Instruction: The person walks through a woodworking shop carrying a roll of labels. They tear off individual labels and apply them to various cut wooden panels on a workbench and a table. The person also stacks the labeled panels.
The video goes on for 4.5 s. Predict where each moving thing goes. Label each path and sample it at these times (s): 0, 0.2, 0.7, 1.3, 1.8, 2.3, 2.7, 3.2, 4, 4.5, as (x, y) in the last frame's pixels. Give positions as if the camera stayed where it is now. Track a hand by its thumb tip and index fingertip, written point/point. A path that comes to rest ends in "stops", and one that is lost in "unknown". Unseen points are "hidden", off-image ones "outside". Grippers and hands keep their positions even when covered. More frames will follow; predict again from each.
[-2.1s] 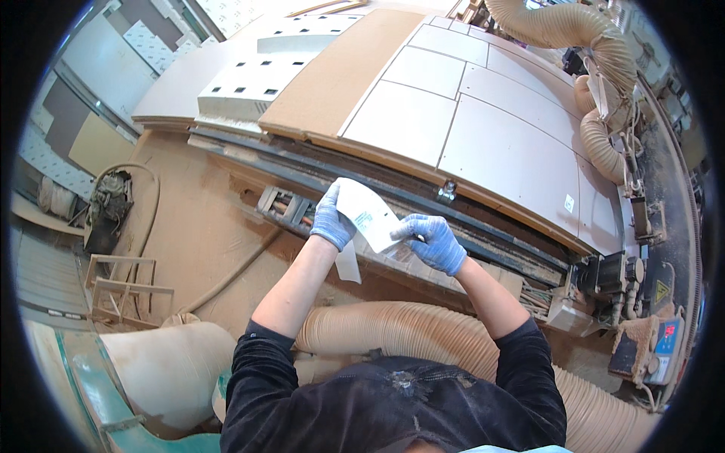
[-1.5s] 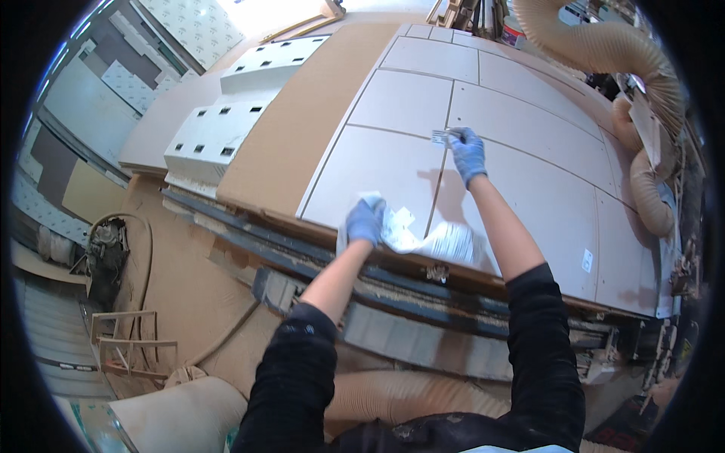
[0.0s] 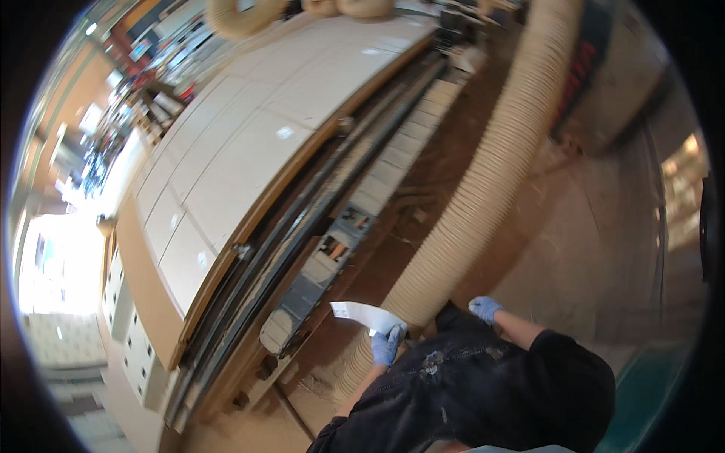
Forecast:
long white strip of printed labels: (368, 316) (430, 294) (539, 218) (561, 140) (540, 105) (541, 86) (531, 45) (515, 28) (507, 0) (516, 7)
left hand: (395, 328)/(392, 326) (444, 304)/(431, 305) (551, 226)/(545, 226) (566, 141)/(558, 143) (548, 109)/(541, 111) (546, 87)/(544, 89) (533, 43)/(530, 46) (519, 28)/(517, 31) (509, 1)/(509, 1) (515, 5)/(513, 7)
right hand: (471, 307)/(471, 306) (514, 301)/(513, 301) (585, 273)/(583, 275) (606, 192)/(604, 194) (611, 163)/(610, 166) (574, 88)/(574, 91) (561, 63)/(561, 66) (549, 43)/(549, 46) (528, 14)/(528, 16) (539, 10)/(540, 12)

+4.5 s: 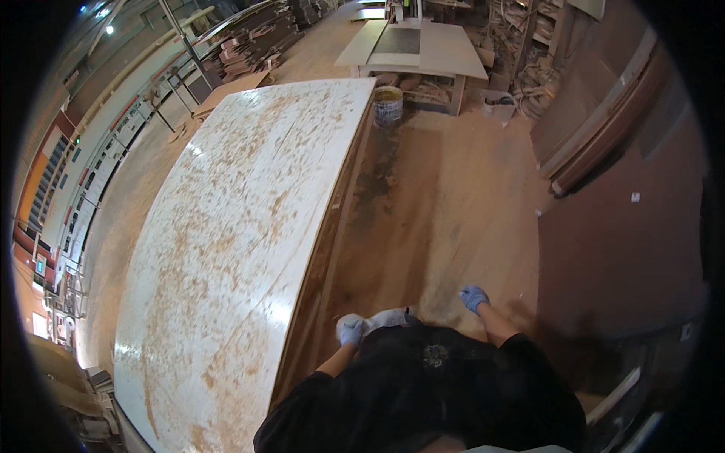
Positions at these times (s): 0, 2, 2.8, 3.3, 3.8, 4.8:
long white strip of printed labels: (365, 322) (397, 65) (356, 65) (307, 62) (252, 50) (189, 87)
left hand: (360, 319)/(354, 323) (397, 62)/(393, 66) (358, 62)/(358, 67) (304, 60)/(305, 62) (252, 49)/(253, 50) (182, 90)/(182, 92)
right hand: (458, 295)/(460, 294) (440, 78)/(442, 82) (369, 51)/(368, 53) (326, 60)/(326, 62) (271, 51)/(270, 54) (196, 80)/(197, 83)

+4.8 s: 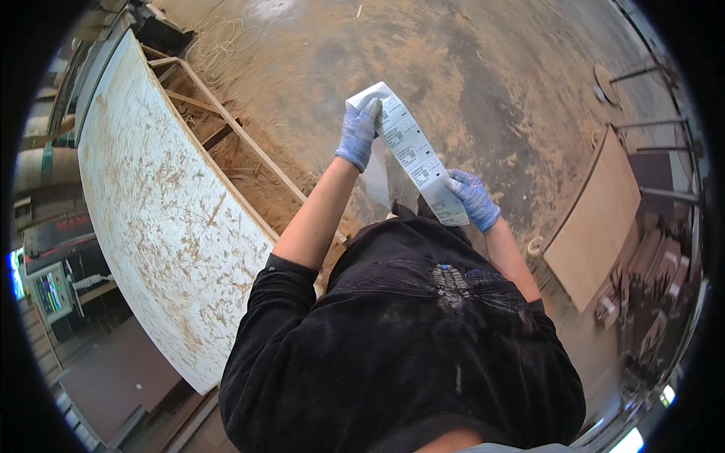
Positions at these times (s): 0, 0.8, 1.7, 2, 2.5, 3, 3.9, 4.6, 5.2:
long white strip of printed labels: (402, 138) outside outside outside outside outside (137, 8) (124, 37) outside
left hand: (379, 102)/(382, 99) outside outside outside outside outside (130, 21)/(128, 25) (123, 37)/(124, 41) outside
right hand: (447, 181)/(438, 178) outside outside outside outside outside outside (117, 32)/(117, 31) outside

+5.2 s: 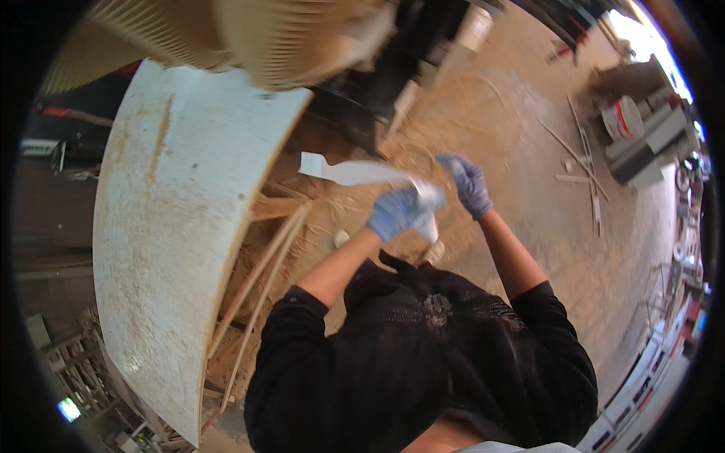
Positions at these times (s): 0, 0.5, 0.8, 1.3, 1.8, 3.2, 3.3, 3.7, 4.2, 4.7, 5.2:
long white strip of printed labels: (402, 185) (563, 168) (589, 149) (627, 143) (642, 155) (571, 36) (565, 28) outside outside outside outside
small white printed label: hidden hidden hidden hidden hidden (615, 33) (607, 22) outside outside outside outside
left hand: (421, 204)/(415, 194) (563, 170)/(561, 158) (591, 155)/(589, 146) (629, 128)/(628, 124) (643, 154)/(640, 151) (571, 33)/(565, 30) (566, 26)/(560, 22) outside outside outside outside
right hand: (452, 163)/(442, 159) (597, 213)/(593, 203) (608, 175)/(608, 165) (630, 175)/(627, 170) (647, 163)/(647, 154) (597, 41)/(596, 40) (588, 30)/(587, 29) outside outside outside outside

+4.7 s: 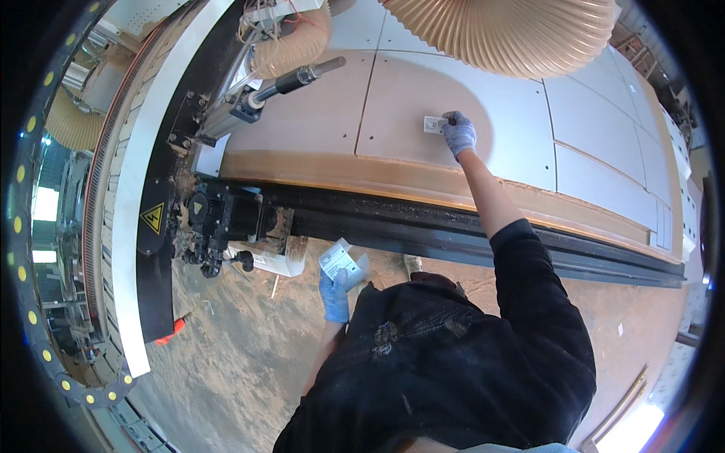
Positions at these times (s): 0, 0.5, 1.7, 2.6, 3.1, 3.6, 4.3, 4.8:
long white strip of printed labels: (343, 264) (363, 268) (361, 315) (385, 271) (477, 223) (445, 220) (360, 249) (363, 283)
small white printed label: (435, 125) (442, 128) (411, 125) (342, 140) (342, 140) (342, 140) (342, 140) hidden
small white printed label: hidden hidden hidden hidden (517, 244) (511, 201) (441, 106) (441, 106)
small white printed label: hidden hidden hidden hidden hidden hidden (357, 243) (370, 280)
left hand: (343, 270)/(337, 258) (360, 275)/(352, 262) (355, 326)/(344, 313) (393, 279)/(389, 254) (475, 219)/(480, 210) (435, 209)/(433, 204) (364, 256)/(352, 239) (378, 301)/(360, 274)
right hand: (445, 122)/(446, 119) (452, 124)/(447, 122) (415, 124)/(419, 111) (417, 285)/(412, 255) (500, 237)/(498, 216) (505, 186)/(504, 183) (479, 147)/(477, 142) (385, 287)/(376, 275)

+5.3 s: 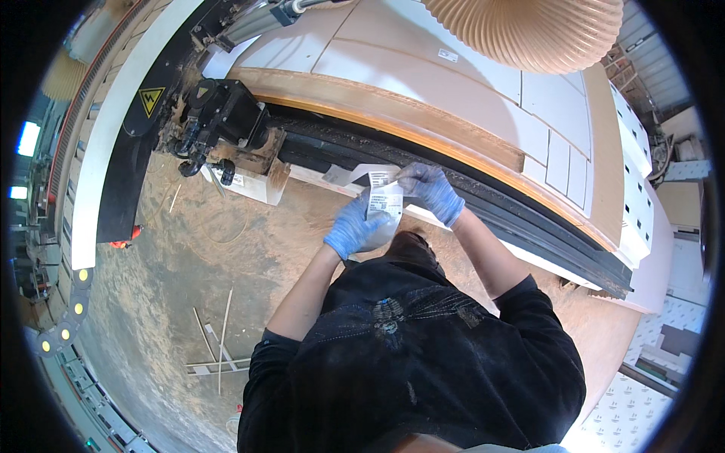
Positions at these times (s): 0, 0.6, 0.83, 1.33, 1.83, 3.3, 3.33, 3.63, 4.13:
long white strip of printed labels: (382, 204) (406, 170) (420, 182) (453, 197) (498, 177) (483, 186) (473, 186) (428, 237) (392, 277)
small white printed label: (383, 180) (461, 116) (480, 101) stops
small white printed label: hidden (405, 173) (418, 184) (453, 197) (497, 178) (558, 114) stops
left hand: (386, 218)/(381, 192) (417, 183)/(401, 161) (430, 192)/(410, 171) (451, 188)/(450, 185) (493, 162)/(490, 163) (485, 186)/(467, 167) (473, 185)/(455, 167) (381, 214)/(361, 201) (305, 268)/(287, 255)
right hand: (403, 181)/(400, 177) (467, 114)/(473, 92) (470, 133)/(461, 126) (474, 203)/(468, 191) (514, 179)/(508, 162) (511, 218)/(496, 206) (505, 227)/(491, 216) (479, 270)/(465, 262) (466, 280)/(457, 275)

